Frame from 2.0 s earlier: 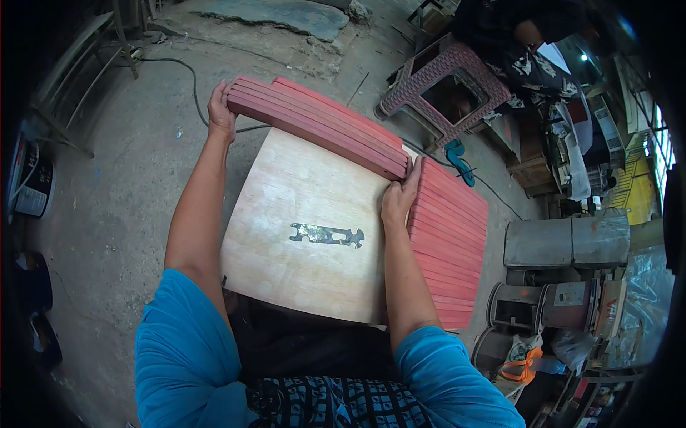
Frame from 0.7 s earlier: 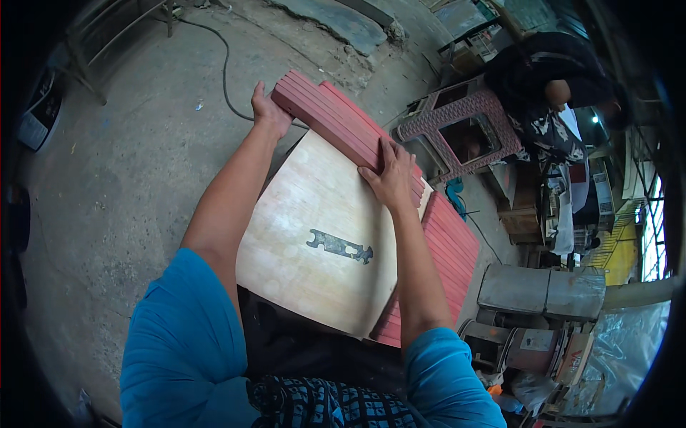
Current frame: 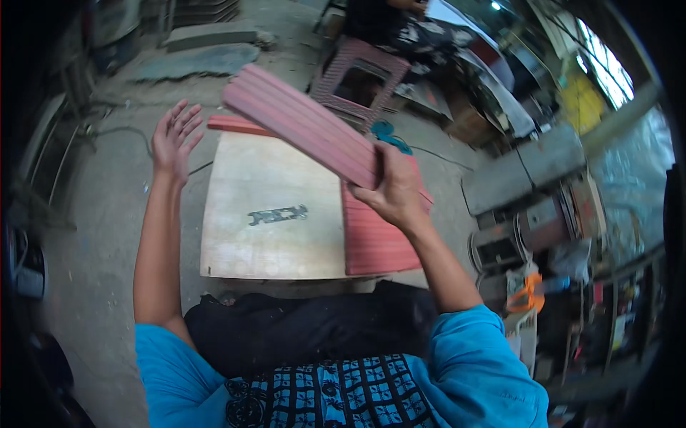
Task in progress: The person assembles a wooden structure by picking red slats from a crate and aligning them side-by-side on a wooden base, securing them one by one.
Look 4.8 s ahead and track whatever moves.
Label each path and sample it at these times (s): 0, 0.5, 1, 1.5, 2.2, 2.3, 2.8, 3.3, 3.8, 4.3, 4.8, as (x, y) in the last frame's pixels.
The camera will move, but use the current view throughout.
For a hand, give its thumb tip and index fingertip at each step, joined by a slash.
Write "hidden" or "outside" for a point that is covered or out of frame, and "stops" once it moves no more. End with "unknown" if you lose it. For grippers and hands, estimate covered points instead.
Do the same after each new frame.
bundle of red wooden slats: (325, 137) (548, 297) (523, 367) (527, 340) (520, 350) (521, 350) (534, 373) hidden hidden hidden hidden
red wooden slat: hidden hidden hidden hidden hidden hidden hidden (474, 31) (474, 31) (474, 31) (389, 111)
right hand: (358, 187)/(379, 147) (528, 325)/(541, 326) (522, 370)/(519, 377) (527, 343)/(528, 346) (528, 331)/(532, 333) (530, 333)/(534, 335) (534, 294)/(543, 285) (358, 347)/(351, 331) (334, 317)/(329, 301) (431, 131)/(423, 138) (390, 126)/(381, 129)

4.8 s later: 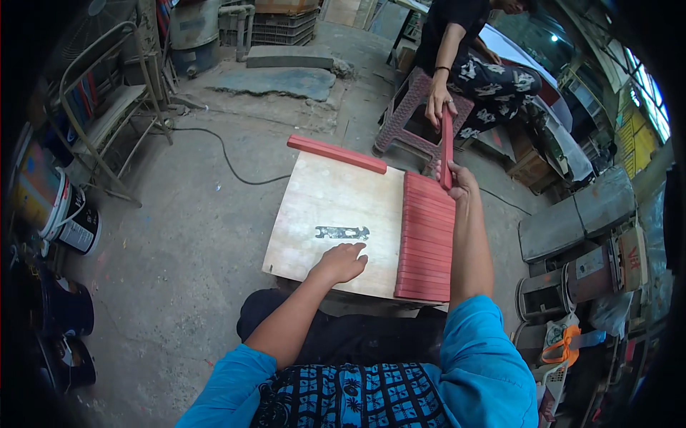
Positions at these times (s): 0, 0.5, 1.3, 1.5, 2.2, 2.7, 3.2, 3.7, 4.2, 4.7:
red wooden slat: (447, 148) (332, 161) (325, 158) (335, 158) stops
left hand: (365, 258)/(361, 247) (371, 265)/(368, 254) (362, 255)/(360, 241) (302, 172)/(294, 161) (291, 154)/(283, 141) (292, 155)/(284, 142) (289, 155)/(273, 140) (319, 195)/(313, 176) (309, 215)/(311, 202) (326, 217)/(325, 205)
right hand: (448, 161)/(440, 164) (373, 183)/(373, 173) (361, 174)/(373, 153) (379, 174)/(396, 160) (384, 179)/(391, 161) (383, 179)/(391, 162) (443, 194)/(453, 166) (462, 351)/(471, 348) (436, 353)/(438, 351) (442, 349)/(443, 349)

